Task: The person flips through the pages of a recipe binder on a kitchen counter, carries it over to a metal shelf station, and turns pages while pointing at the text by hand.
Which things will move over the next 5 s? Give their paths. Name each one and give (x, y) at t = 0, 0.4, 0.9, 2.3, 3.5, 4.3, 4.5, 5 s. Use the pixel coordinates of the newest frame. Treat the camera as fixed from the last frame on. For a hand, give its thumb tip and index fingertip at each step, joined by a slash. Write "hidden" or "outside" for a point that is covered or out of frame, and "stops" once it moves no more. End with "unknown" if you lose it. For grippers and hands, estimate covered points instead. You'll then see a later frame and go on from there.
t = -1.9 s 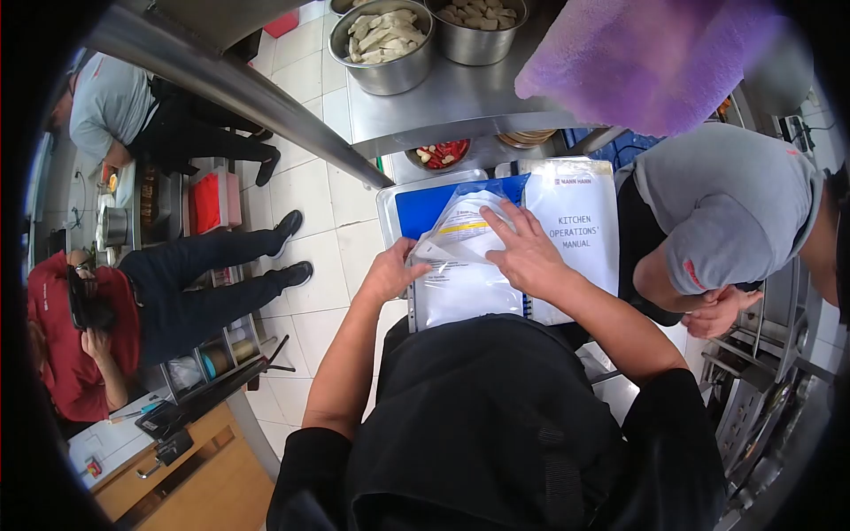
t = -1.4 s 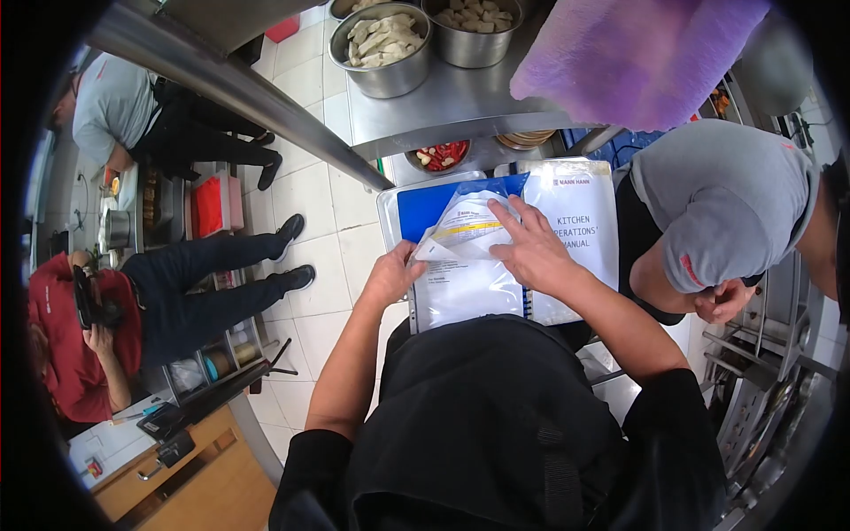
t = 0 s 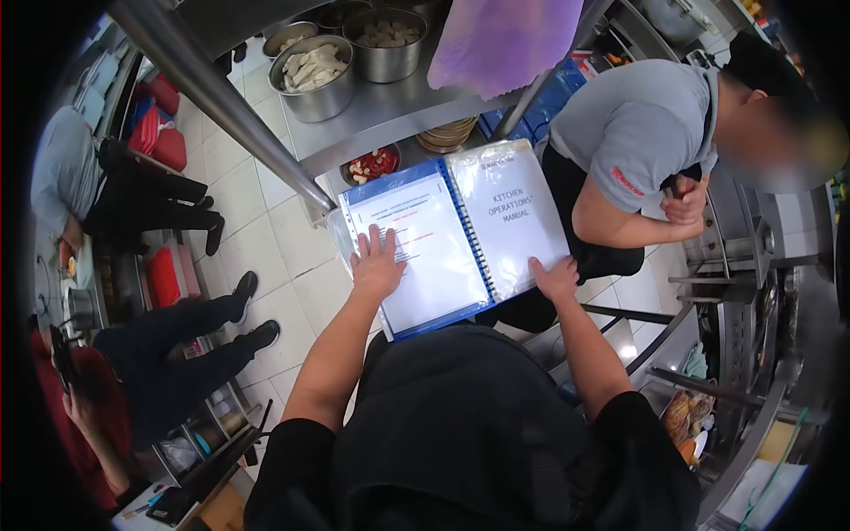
left hand: (402, 266)/(389, 231) (403, 267)/(388, 232) (377, 235)/(377, 246) (369, 266)/(373, 262) (395, 283)/(368, 243) (406, 283)/(383, 253) (403, 282)/(382, 255) (402, 276)/(376, 246)
right hand: (532, 262)/(570, 256) (529, 262)/(544, 240) (464, 296)/(459, 257) (531, 254)/(556, 236) (533, 255)/(545, 219) (525, 246)/(546, 216) stops

